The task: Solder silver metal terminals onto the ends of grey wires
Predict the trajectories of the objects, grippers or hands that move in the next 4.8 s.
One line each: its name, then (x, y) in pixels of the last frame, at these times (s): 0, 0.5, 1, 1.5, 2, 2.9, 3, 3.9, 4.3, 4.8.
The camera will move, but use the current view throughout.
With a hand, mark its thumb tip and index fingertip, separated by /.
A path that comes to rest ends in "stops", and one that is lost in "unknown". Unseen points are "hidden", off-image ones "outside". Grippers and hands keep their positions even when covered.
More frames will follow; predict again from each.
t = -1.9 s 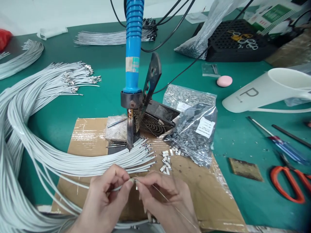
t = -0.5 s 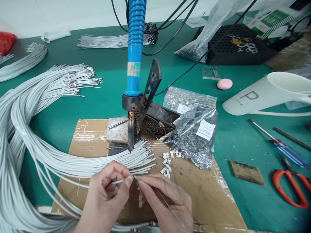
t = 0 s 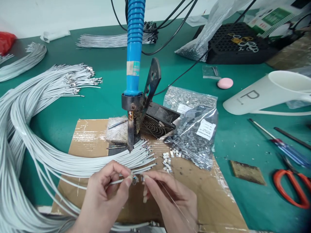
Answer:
thin solder wire: (174, 203) (166, 213) (175, 202) (176, 203) (175, 202) (163, 188) (162, 187) stops
grey wire: (116, 183) (117, 182) (117, 184) (119, 184) (119, 184) (112, 163) (113, 162) (112, 158) stops
silver metal terminal: (137, 179) (136, 180) (140, 180) (139, 182) (138, 181) (131, 157) (132, 156) (130, 152) stops
left hand: (134, 177)/(129, 180) (135, 177)/(129, 181) (136, 182)/(131, 184) (136, 183)/(132, 186) (134, 183)/(132, 186) (127, 160)/(125, 164) (128, 158)/(127, 161) (128, 154)/(125, 157) stops
right hand: (144, 176)/(142, 178) (142, 183)/(136, 179) (144, 177)/(141, 176) (140, 179)/(137, 175) (140, 179)/(137, 178) (147, 163)/(146, 175) (144, 162)/(144, 174) (145, 158)/(148, 170) stops

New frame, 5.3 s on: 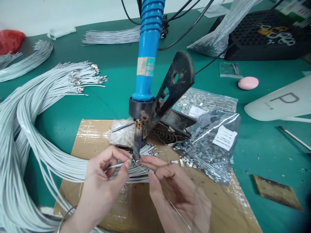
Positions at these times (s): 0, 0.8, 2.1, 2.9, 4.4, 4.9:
grey wire: (115, 166) (116, 167) (116, 167) (116, 168) (115, 167) (115, 175)
silver metal terminal: (136, 161) (136, 162) (137, 163) (137, 163) (136, 163) (137, 171)
left hand: (130, 161)/(129, 167) (129, 160)/(128, 168) (129, 160)/(129, 170) (130, 162)/(130, 170) (129, 163)/(130, 170) (129, 170)/(130, 180)
right hand: (151, 170)/(152, 186) (150, 169)/(152, 185) (148, 169)/(150, 184) (148, 169)/(149, 182) (145, 171)/(145, 182) (158, 170)/(158, 178)

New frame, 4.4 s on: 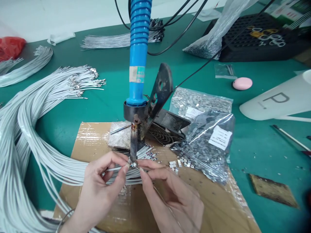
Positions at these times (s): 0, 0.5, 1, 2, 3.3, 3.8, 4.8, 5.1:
thin solder wire: (165, 203) (174, 203) (236, 201) (219, 221) outside outside outside outside
grey wire: (114, 169) (113, 178) (93, 198) hidden (81, 211) stops
grey wire: hidden hidden hidden hidden (129, 214) (121, 211) (120, 213) (120, 210)
silver metal terminal: (134, 164) (135, 172) (139, 182) (148, 206) stops
silver metal terminal: hidden hidden hidden hidden (179, 186) (174, 185) (143, 211) (145, 217)
left hand: (127, 164)/(128, 171) (127, 171)/(128, 181) (104, 197)/(109, 193) unknown
right hand: (143, 172)/(143, 183) (155, 171)/(155, 178) (248, 187)/(209, 179) (181, 181)/(176, 177) (183, 186)/(179, 188) (175, 186)/(175, 189) (138, 210)/(139, 216) (135, 216)/(141, 217)

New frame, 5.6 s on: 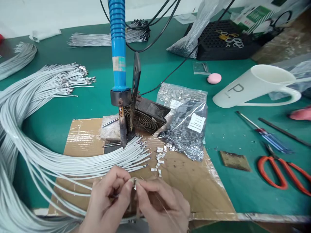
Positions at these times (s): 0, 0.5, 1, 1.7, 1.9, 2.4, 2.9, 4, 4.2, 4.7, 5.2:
thin solder wire: (166, 211) (172, 209) (178, 199) (170, 209) (167, 221) (175, 199) (174, 198) (154, 182) (151, 177) (152, 173) (152, 173)
grey wire: (116, 195) (115, 188) (114, 186) (113, 185) (113, 185) (115, 185) (117, 186) (109, 162) (109, 159) (108, 155) (108, 155)
silver metal terminal: (135, 185) (136, 183) (133, 179) (133, 179) (133, 178) (138, 180) (137, 181) (128, 155) (127, 152) (126, 149) (125, 149)
left hand: (129, 176)/(128, 190) (138, 184)/(130, 185) (137, 180)/(128, 181) (138, 176)/(127, 182) (138, 177)/(127, 180) (138, 181)/(129, 182) (136, 183)/(130, 185) (125, 158)/(121, 162) (123, 154)/(120, 157) (123, 149)/(120, 154) (120, 146)/(119, 153)
right hand: (137, 180)/(133, 189) (140, 182)/(133, 183) (142, 174)/(142, 177) (137, 182)/(134, 178) (140, 185)/(136, 181) (142, 176)/(141, 177) (139, 176)/(138, 180) (141, 163)/(142, 174) (138, 160)/(138, 170) (138, 156)/(140, 166) (138, 155)/(141, 166)

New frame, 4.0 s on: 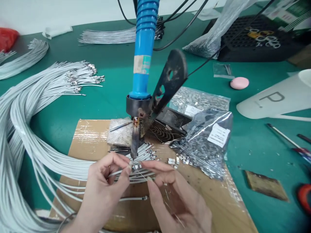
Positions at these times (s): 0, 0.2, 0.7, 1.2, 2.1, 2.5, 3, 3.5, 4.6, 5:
thin solder wire: (168, 205) (164, 199) (165, 194) (165, 195) (171, 204) (170, 202) (169, 201) (169, 201) (168, 199) (167, 197)
grey wire: (116, 173) (115, 169) (115, 165) (115, 165) stops
silver metal terminal: (137, 167) (136, 163) stops
left hand: (133, 169)/(129, 174) (131, 164)/(128, 168) (131, 159)/(128, 165) (129, 155)/(126, 164) (130, 160)/(125, 165) (130, 159)/(127, 165) (129, 158)/(126, 165) (131, 161)/(126, 167) (129, 159)/(127, 167) (129, 162)/(125, 167)
right hand: (151, 178)/(153, 192) (148, 174)/(149, 187) (149, 169)/(151, 183) (148, 169)/(153, 183) (147, 170)/(150, 184) (146, 170)/(149, 183) (146, 171)/(148, 182) (147, 169)/(149, 182) (145, 169)/(147, 181) (144, 168)/(146, 180)

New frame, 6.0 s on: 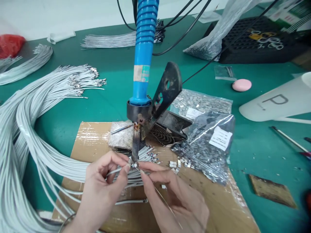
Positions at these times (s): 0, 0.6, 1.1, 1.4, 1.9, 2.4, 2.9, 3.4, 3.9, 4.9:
thin solder wire: (164, 201) (183, 216) (230, 224) (209, 228) (196, 225) (169, 218) (176, 222) (176, 224) (157, 230) (170, 225)
grey wire: (114, 172) (132, 197) (127, 198) (127, 198) hidden hidden hidden hidden hidden hidden
grey wire: hidden hidden (107, 187) (126, 228) (116, 197) (112, 196) (114, 199) (116, 201) (111, 200) (115, 198)
silver metal terminal: (135, 165) (147, 188) (146, 196) hidden hidden hidden hidden hidden hidden hidden
silver metal terminal: hidden hidden (172, 191) (171, 193) (158, 193) (132, 191) (135, 200) (137, 201) (131, 192) (135, 193)
left hand: (131, 165)/(127, 172) (126, 189)/(131, 197) (111, 199)/(115, 200) (116, 220)/(122, 227) (134, 185)/(131, 198) (130, 184)/(124, 196) (132, 191)/(122, 201) (139, 195)/(126, 203) (136, 186)/(127, 193) (137, 192)/(129, 195)
right hand: (143, 173)/(143, 184) (203, 178)/(191, 178) (190, 185)/(185, 187) (175, 192)/(173, 193) (160, 195)/(157, 196) (133, 190)/(127, 186) (133, 194)/(130, 199) (136, 197)/(130, 201) (137, 195)/(126, 191) (137, 192)/(131, 188)

